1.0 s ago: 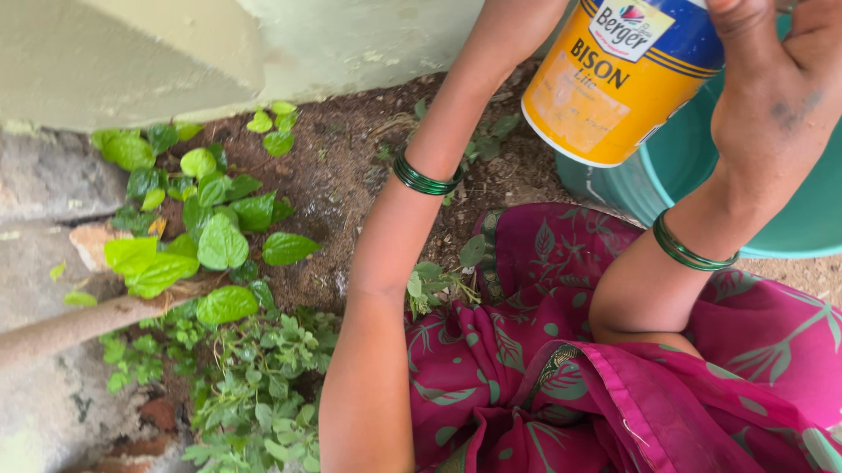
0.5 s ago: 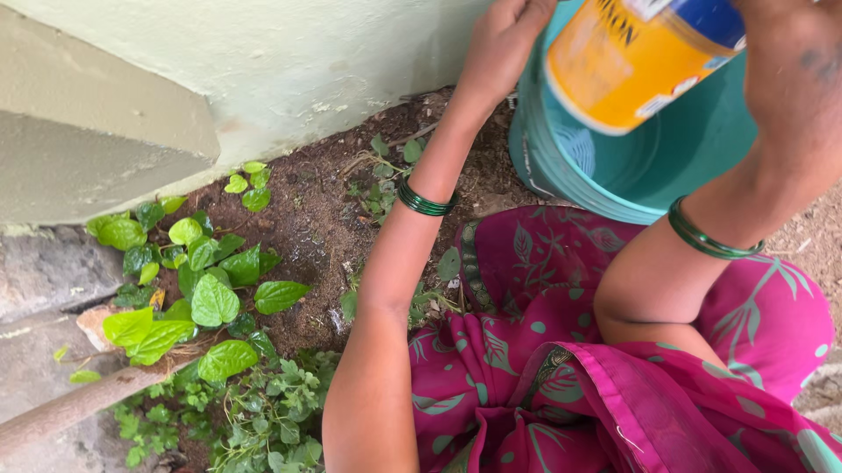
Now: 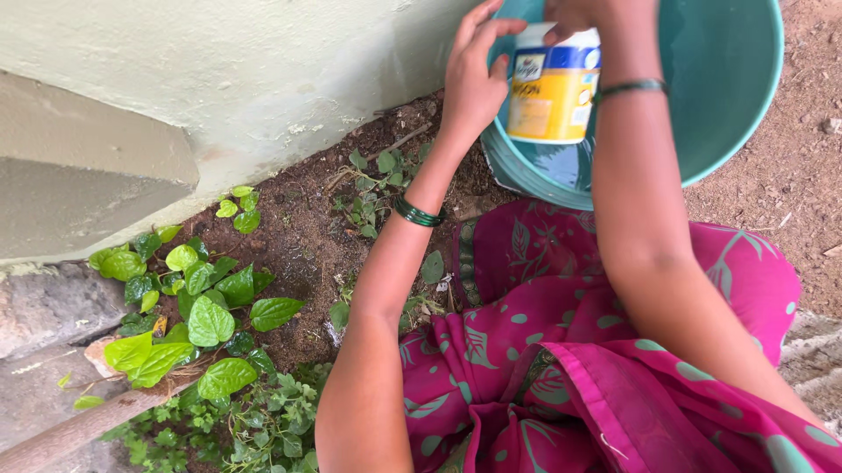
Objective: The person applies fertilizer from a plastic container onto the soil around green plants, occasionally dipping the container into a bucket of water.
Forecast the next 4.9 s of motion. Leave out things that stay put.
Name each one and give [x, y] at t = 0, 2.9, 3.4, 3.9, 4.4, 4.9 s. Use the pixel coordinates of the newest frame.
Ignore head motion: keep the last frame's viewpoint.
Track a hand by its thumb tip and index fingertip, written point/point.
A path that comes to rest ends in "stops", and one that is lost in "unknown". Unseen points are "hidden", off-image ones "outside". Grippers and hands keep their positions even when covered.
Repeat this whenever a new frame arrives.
yellow, blue and white plastic paint container: [553, 81] [352, 149] [133, 432] outside outside outside
right hand: [548, 42]/[556, 14] [403, 167]/[374, 127] [188, 383]/[137, 397] [86, 445]/[88, 446] [201, 411]/[200, 417] [254, 396]/[242, 400]

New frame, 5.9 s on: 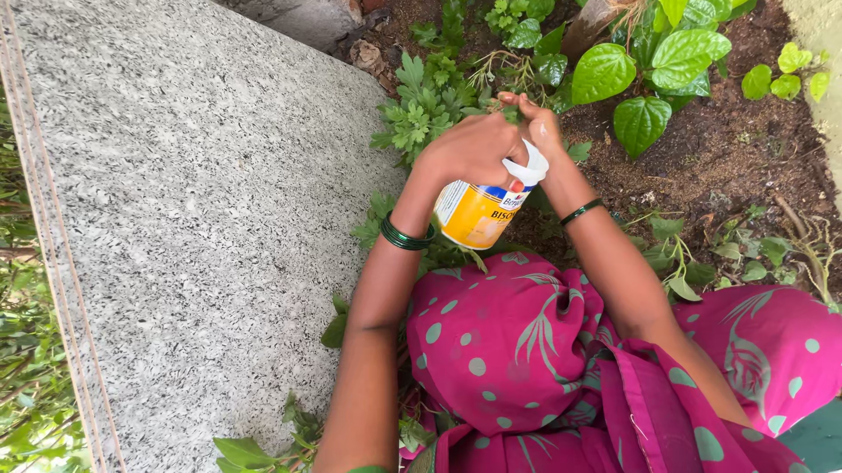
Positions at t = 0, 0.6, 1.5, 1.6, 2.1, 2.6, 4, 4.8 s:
yellow, blue and white plastic paint container: [489, 194] [488, 169] [486, 160] [498, 159] [593, 141] [616, 150] [685, 76] [679, 90]
left hand: [510, 188]/[513, 173] [499, 177]/[513, 156] [508, 133]/[511, 110] [521, 137]/[531, 115] [596, 167]/[613, 146] [643, 142]/[663, 127] [698, 81]/[712, 57] [733, 61]/[735, 49]
right hand: [521, 92]/[503, 95] [512, 91]/[503, 77] [536, 75]/[528, 68] [529, 85]/[521, 75] [628, 60]/[617, 53] [681, 65]/[667, 56] [766, 52]/[764, 34] [755, 57]/[751, 38]

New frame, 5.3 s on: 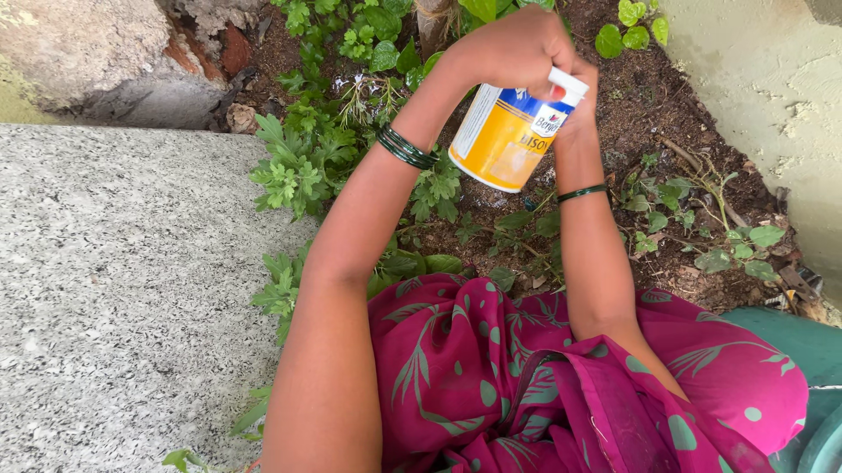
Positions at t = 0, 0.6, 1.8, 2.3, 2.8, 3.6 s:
yellow, blue and white plastic paint container: [516, 127] [520, 133] [588, 133] [566, 160] [545, 150] hidden
left hand: [546, 97]/[550, 82] [534, 125]/[540, 109] [628, 105]/[623, 95] [584, 158]/[589, 144] [580, 123]/[592, 119] unknown
right hand: [553, 54]/[537, 44] [586, 51]/[577, 37] [634, 64]/[643, 36] [607, 81]/[602, 70] [554, 90]/[549, 87] [665, 43]/[651, 39]

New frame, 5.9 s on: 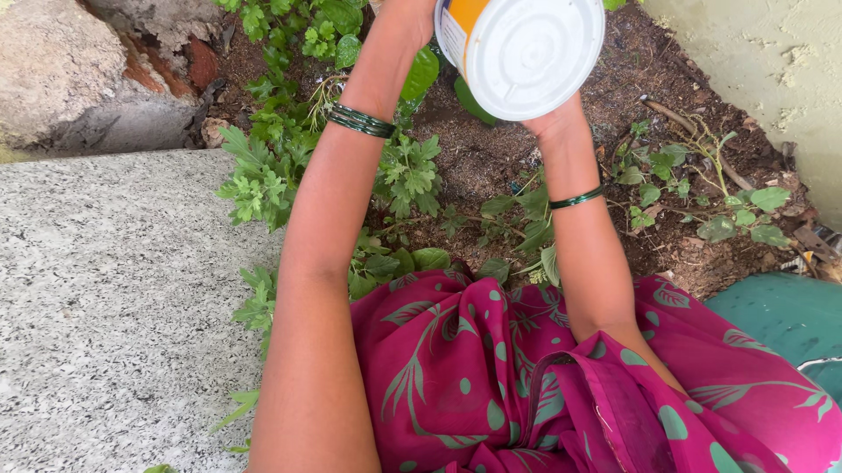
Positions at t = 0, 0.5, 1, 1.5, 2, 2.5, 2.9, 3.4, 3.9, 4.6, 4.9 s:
yellow, blue and white plastic paint container: hidden hidden [571, 66] [620, 55] [758, 102] outside outside outside [777, 361] [755, 355] outside
right hand: [553, 34]/[514, 24] [580, 20]/[559, 9] [647, 14]/outside [639, 66]/[660, 34] [781, 132]/[819, 107] outside outside outside outside outside outside

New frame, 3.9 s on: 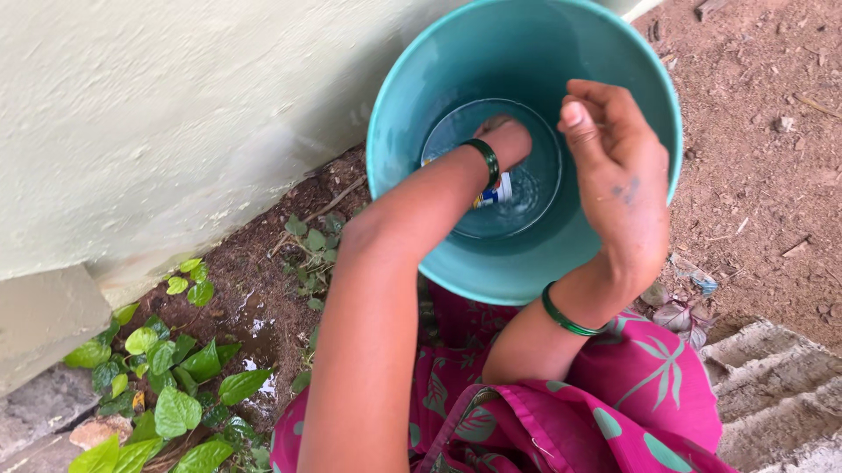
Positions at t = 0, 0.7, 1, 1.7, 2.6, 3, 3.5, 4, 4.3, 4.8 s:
yellow, blue and white plastic paint container: [487, 187] [489, 187] [533, 129] [211, 317] [188, 435] [215, 419] [198, 402] [187, 403] [219, 415] [183, 403]
left hand: [505, 166]/[503, 159] [516, 151]/[517, 155] [516, 129]/[517, 130] [204, 378]/[142, 392] [190, 443]/[166, 430] [216, 419]/[191, 411] [197, 415]/[183, 408] [196, 412]/[168, 408] [213, 412]/[190, 395] [194, 414]/[166, 412]
right hand: [567, 102]/[573, 83] [585, 116]/[594, 98] [593, 115]/[589, 101] [297, 265]/[278, 225] [174, 303]/[164, 301] [231, 295]/[220, 296] [213, 274]/[205, 277] [223, 253]/[215, 255] [227, 289]/[221, 288] [191, 293]/[201, 304]

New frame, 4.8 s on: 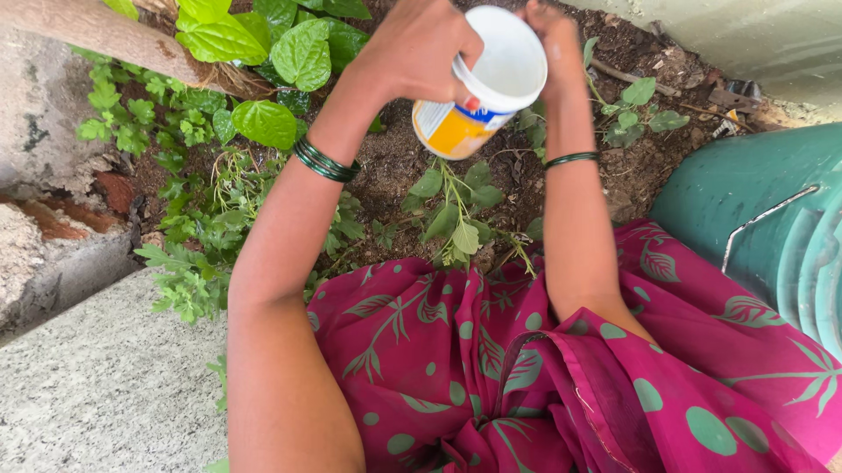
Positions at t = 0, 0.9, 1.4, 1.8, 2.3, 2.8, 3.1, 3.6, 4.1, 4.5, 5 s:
yellow, blue and white plastic paint container: [480, 85] [465, 93] [484, 80] [477, 48] [435, 140] [424, 169] [433, 158] [419, 147] [402, 86] [386, 101] [394, 103]
left hand: [469, 106]/[459, 70] [468, 71]/[448, 35] [471, 93]/[450, 54] [478, 46]/[453, 28] [444, 127]/[433, 93] [414, 164]/[413, 141] [425, 163]/[417, 136] [416, 161]/[402, 129] [399, 98]/[370, 87] [384, 125]/[360, 118] [389, 141]/[369, 129]
right hand: [537, 4]/[518, 23] [514, 11]/[504, 5] [538, 0]/outside unknown

